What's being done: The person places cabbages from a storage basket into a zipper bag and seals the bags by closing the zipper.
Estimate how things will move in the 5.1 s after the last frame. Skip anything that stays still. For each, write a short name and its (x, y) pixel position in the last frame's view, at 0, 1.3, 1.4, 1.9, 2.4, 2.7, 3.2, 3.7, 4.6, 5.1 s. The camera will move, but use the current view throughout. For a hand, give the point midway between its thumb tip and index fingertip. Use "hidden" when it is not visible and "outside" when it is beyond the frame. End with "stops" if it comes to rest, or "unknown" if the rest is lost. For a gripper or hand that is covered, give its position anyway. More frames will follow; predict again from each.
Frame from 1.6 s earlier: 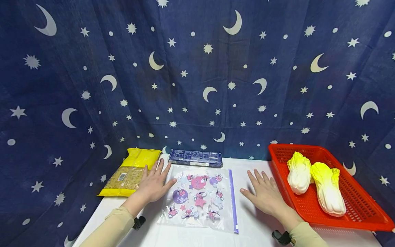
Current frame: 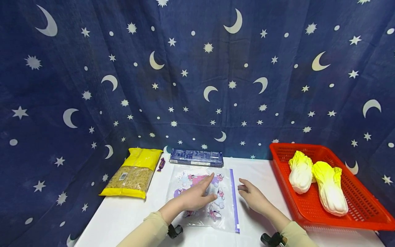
left hand: (217, 185) (227, 194) (228, 193) (226, 188) (223, 186) (223, 190) (222, 189) (219, 187) (208, 177) (207, 177)
right hand: (241, 187) (240, 186) (240, 186) (236, 179) (235, 187) (231, 190) (233, 188) (234, 185) (239, 178) (236, 175)

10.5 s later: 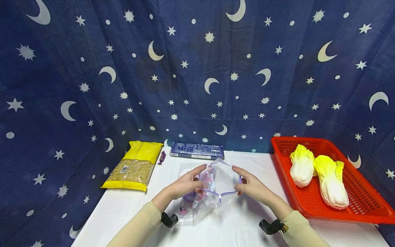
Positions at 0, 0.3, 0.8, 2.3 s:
right hand: (235, 179) (235, 180) (234, 180) (258, 166)

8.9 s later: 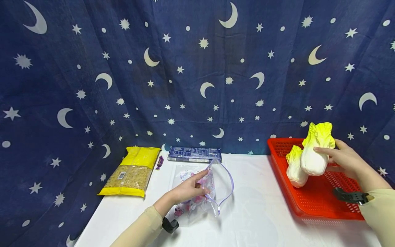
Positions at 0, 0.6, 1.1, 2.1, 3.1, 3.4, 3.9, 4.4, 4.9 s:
larger napa cabbage: (317, 149) (286, 146) (270, 150) (250, 156) (234, 160) (230, 160) (226, 165) (225, 171) (226, 176)
right hand: (325, 145) (293, 141) (276, 145) (257, 151) (241, 156) (237, 158) (234, 162) (232, 167) (231, 172)

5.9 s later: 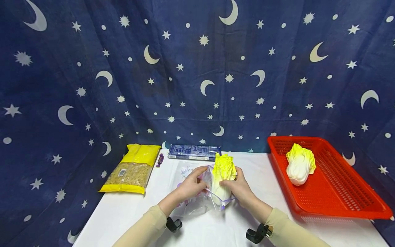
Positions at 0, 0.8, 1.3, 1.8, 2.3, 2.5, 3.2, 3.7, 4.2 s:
clear zipper bag with pink cartoon print: (199, 191) (198, 190) (198, 190) (199, 193) (199, 196) (199, 196) (201, 194) (202, 194) (208, 190)
larger napa cabbage: (222, 180) (217, 180) (214, 178) (215, 179) (215, 180) (215, 180) (215, 180) (217, 179) (220, 178)
left hand: (209, 177) (207, 169) (206, 167) (203, 164) (202, 170) (203, 171) (206, 167) (206, 166) (216, 167)
right hand: (228, 175) (221, 181) (216, 179) (218, 179) (217, 178) (218, 178) (216, 180) (217, 175) (218, 172)

